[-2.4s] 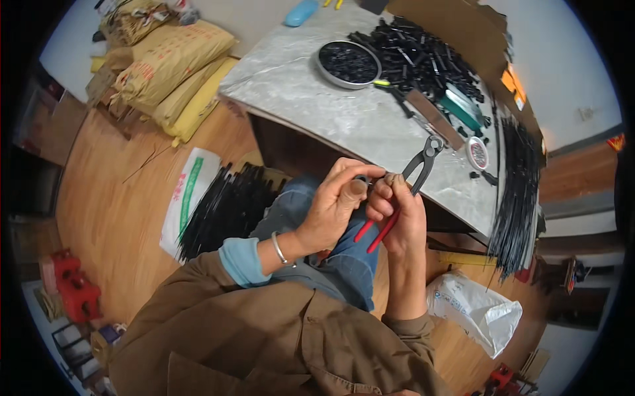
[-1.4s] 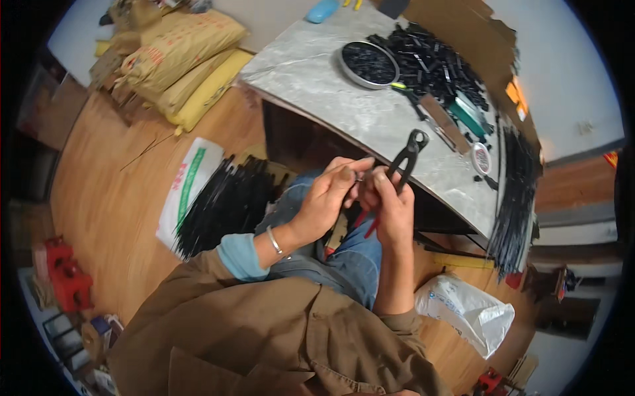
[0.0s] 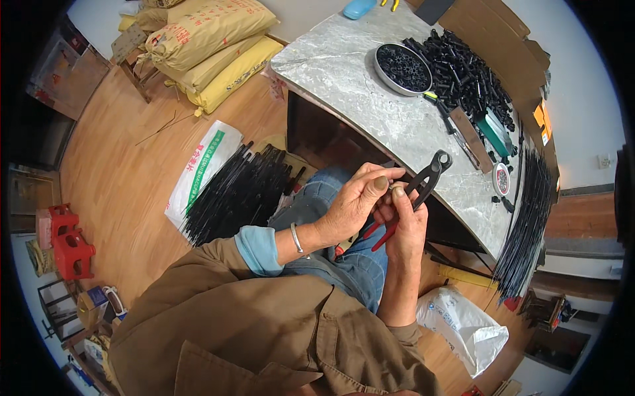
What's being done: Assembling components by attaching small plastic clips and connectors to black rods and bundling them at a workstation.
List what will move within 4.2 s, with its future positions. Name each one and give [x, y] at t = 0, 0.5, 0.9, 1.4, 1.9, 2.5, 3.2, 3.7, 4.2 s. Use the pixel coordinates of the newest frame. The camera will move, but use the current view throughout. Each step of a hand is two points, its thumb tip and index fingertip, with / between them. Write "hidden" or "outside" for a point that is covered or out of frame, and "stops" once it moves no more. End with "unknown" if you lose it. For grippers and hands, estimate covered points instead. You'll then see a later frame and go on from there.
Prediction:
red-handled pincers: [412, 195] [411, 195] [409, 195] [410, 193] [405, 191] [402, 242] [410, 243] [408, 231] [450, 171]
wired bundle of black rods: [391, 185] [390, 185] [389, 185] [391, 184] [371, 181] [382, 195] [388, 197] [315, 161] [208, 115]
left hand: [385, 178]/[400, 176] [385, 179]/[399, 176] [382, 179]/[398, 176] [384, 178]/[398, 175] [371, 150]/[391, 184] [389, 161]/[391, 205] [392, 161]/[390, 204] [398, 179]/[394, 201] outside
right hand: [400, 187]/[393, 194] [400, 187]/[393, 194] [398, 187]/[391, 193] [398, 185]/[392, 193] [390, 195]/[381, 181] [389, 253]/[380, 239] [398, 246]/[397, 243] [401, 241]/[408, 234] [442, 172]/[458, 172]

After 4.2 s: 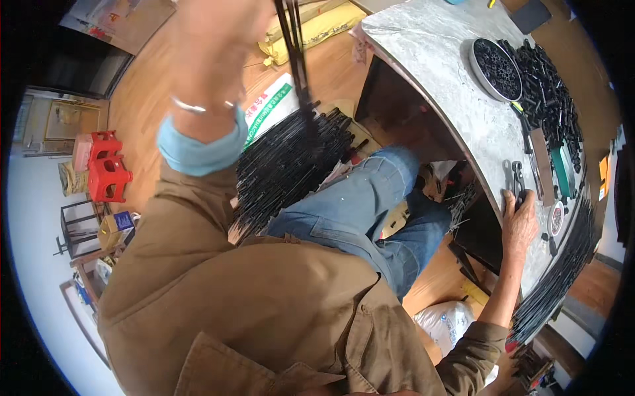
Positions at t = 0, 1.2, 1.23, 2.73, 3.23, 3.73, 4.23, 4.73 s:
red-handled pincers: [519, 193] [526, 210] stops
bunch of hinged black rods: hidden hidden hidden [609, 174] [598, 185] [615, 191] [601, 170] hidden
single thin black rod: hidden hidden hidden [549, 245] [594, 246] [603, 218] [597, 200] hidden
left hand: outside [375, 135]/[381, 111] [380, 136]/[386, 113] unknown
right hand: [511, 192]/[524, 196] [574, 262]/[574, 269] [577, 266]/[577, 273] [550, 249]/[550, 253] [591, 254]/[585, 255] [598, 231]/[598, 224] [586, 209]/[577, 207] [592, 196]/[579, 170]

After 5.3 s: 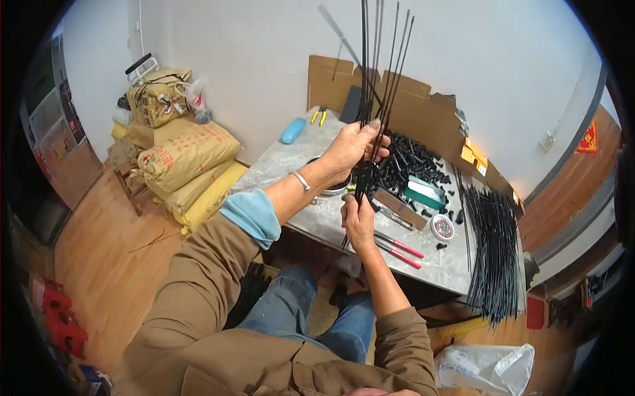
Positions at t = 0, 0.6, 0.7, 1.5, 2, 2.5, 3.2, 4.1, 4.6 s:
red-handled pincers: [389, 246] [389, 246] [389, 246] [389, 246] [389, 246] [420, 247] stops
bunch of hinged black rods: [369, 153] [396, 167] [394, 170] [405, 185] [403, 173] [407, 180] [404, 173] [421, 184] [424, 193]
single thin black rod: hidden hidden hidden hidden hidden [434, 208] [465, 207] [447, 196] hidden
left hand: [380, 120]/[384, 135] [404, 128]/[410, 137] [400, 127]/[407, 136] [426, 141]/[422, 159] [421, 142]/[424, 150] [425, 153]/[430, 163] [432, 165]/[420, 181] [437, 166]/[438, 171] [440, 193]/[443, 191]
right hand: [351, 196]/[346, 200] [397, 214]/[384, 208] [409, 213]/[396, 209] [393, 237]/[393, 230] [415, 242]/[418, 240] [424, 228]/[418, 229] [464, 216]/[454, 221] [443, 205]/[435, 209] [479, 167]/[464, 167]

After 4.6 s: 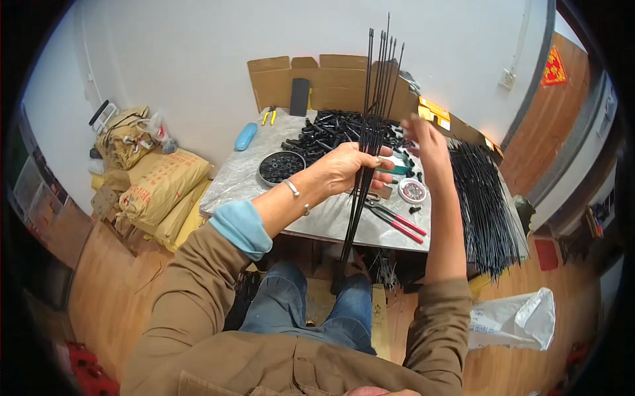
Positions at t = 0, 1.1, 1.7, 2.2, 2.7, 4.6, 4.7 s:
bunch of hinged black rods: [367, 161] [336, 191] [346, 201] [342, 207] [338, 198] [344, 189] [344, 189]
left hand: [383, 157]/[389, 154] [339, 210]/[350, 212] [345, 223]/[342, 210] [324, 238]/[336, 188] [352, 183]/[358, 181] stops
right hand: [419, 119]/[407, 124] [355, 175]/[350, 163] [350, 162]/[340, 164] [331, 211]/[323, 213] [358, 211]/[356, 205] [389, 144]/[393, 143] [390, 140]/[393, 140]

